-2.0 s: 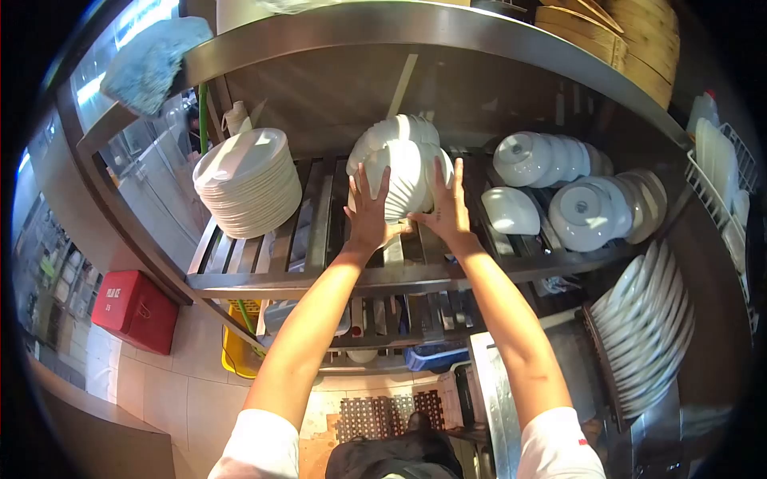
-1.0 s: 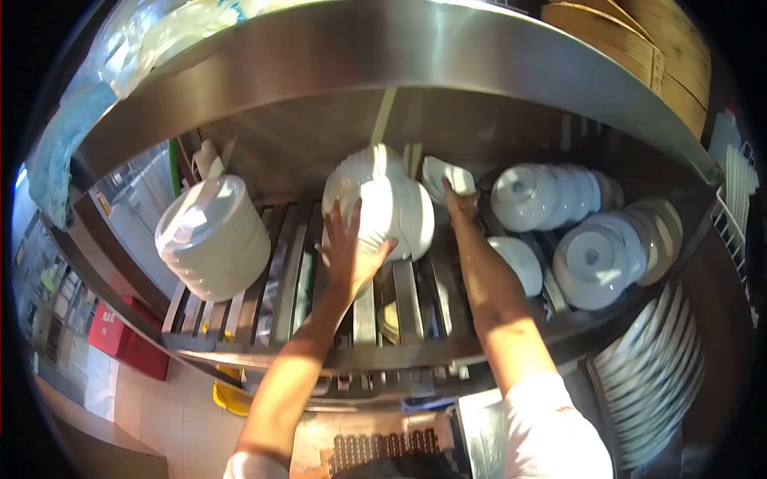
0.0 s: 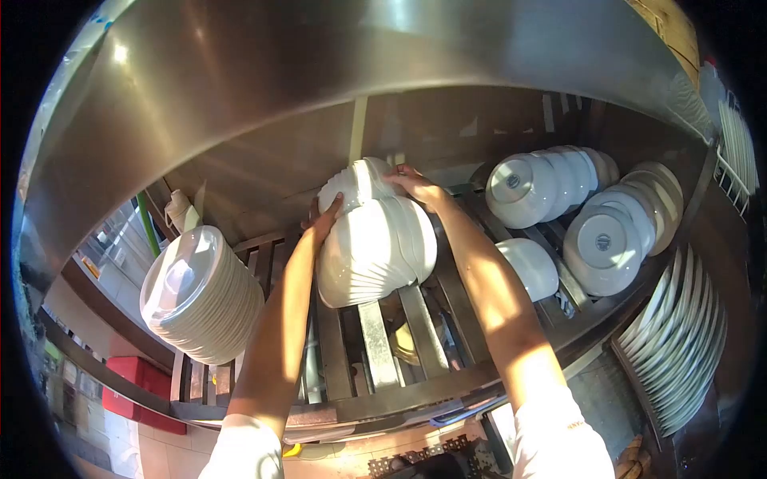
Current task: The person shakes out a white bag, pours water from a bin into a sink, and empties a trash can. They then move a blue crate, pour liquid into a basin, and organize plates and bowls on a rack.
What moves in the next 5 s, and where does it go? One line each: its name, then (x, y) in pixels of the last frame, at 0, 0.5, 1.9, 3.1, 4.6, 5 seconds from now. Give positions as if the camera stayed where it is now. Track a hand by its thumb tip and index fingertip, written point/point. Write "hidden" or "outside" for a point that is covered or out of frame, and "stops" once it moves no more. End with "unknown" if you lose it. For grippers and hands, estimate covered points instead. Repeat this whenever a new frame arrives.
stack of white squarish bowls: (375, 250) (375, 250) (375, 250) (375, 250) (391, 283) (389, 278)
row of nested white dishes: (362, 181) (358, 181) (360, 183) (366, 199) stops
left hand: (341, 197)/(317, 200) (342, 199)/(318, 193) (330, 197)/(323, 198) (334, 215)/(324, 211) (401, 312)/(365, 262) (410, 311)/(384, 261)
right hand: (380, 181)/(393, 170) (368, 173)/(391, 155) (375, 173)/(391, 162) (389, 178)/(388, 182) (425, 177)/(414, 181) (418, 191)/(412, 188)

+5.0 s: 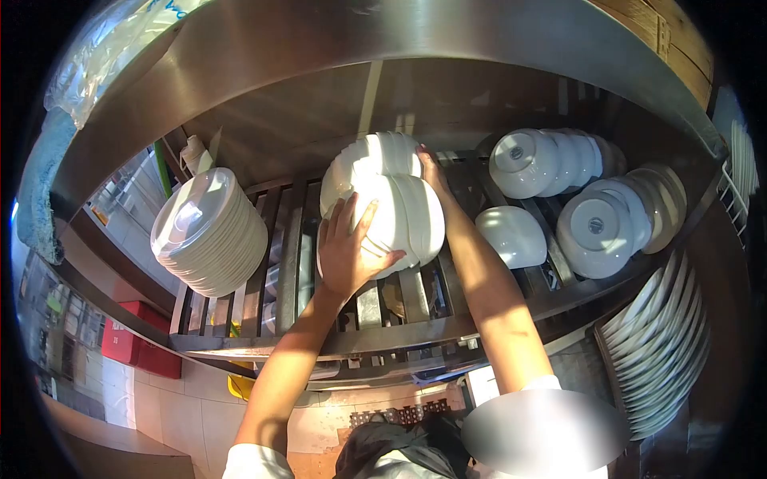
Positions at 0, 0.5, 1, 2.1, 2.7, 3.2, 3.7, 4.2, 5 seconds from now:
single white squarish bowl: (513, 236) (513, 236) (513, 236) (513, 236) (506, 241) (511, 215) (528, 222) (514, 227) (520, 229)
left hand: (398, 254)/(378, 204) (398, 252)/(375, 203) (406, 364)/(387, 330) (341, 461)/(345, 460) (319, 468)/(323, 467) (365, 454)/(367, 451) (371, 444)/(373, 441) (336, 364)/(336, 358) (333, 239)/(318, 241)
right hand: (422, 150)/(417, 147) (421, 147)/(420, 148) (482, 223)/(463, 214) (381, 475)/(382, 465) (530, 270)/(523, 225) (536, 235)/(530, 205) (557, 224)/(549, 222) (545, 232)/(547, 225) (396, 209)/(421, 180)

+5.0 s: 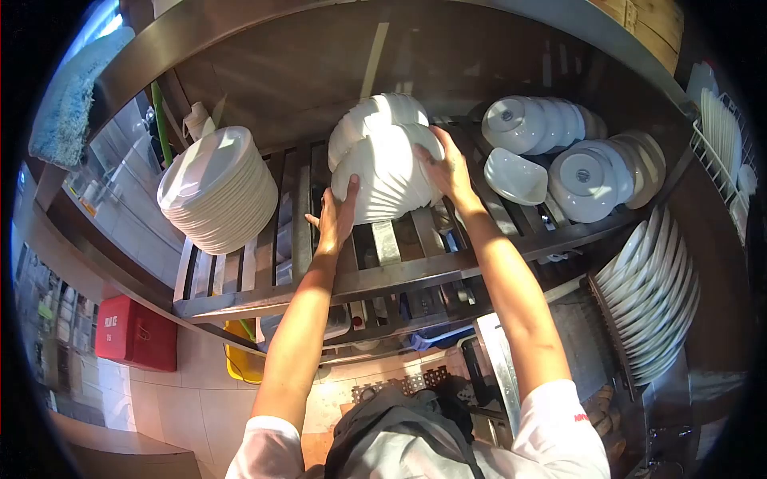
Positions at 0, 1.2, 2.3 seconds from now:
stack of white squarish bowls: (387, 174) (401, 169) (426, 152)
left hand: (353, 179)/(332, 189) (373, 146)/(365, 152) (472, 131)/(451, 110)
right hand: (414, 147)/(433, 126) (430, 133)/(440, 125) (485, 158)/(467, 151)

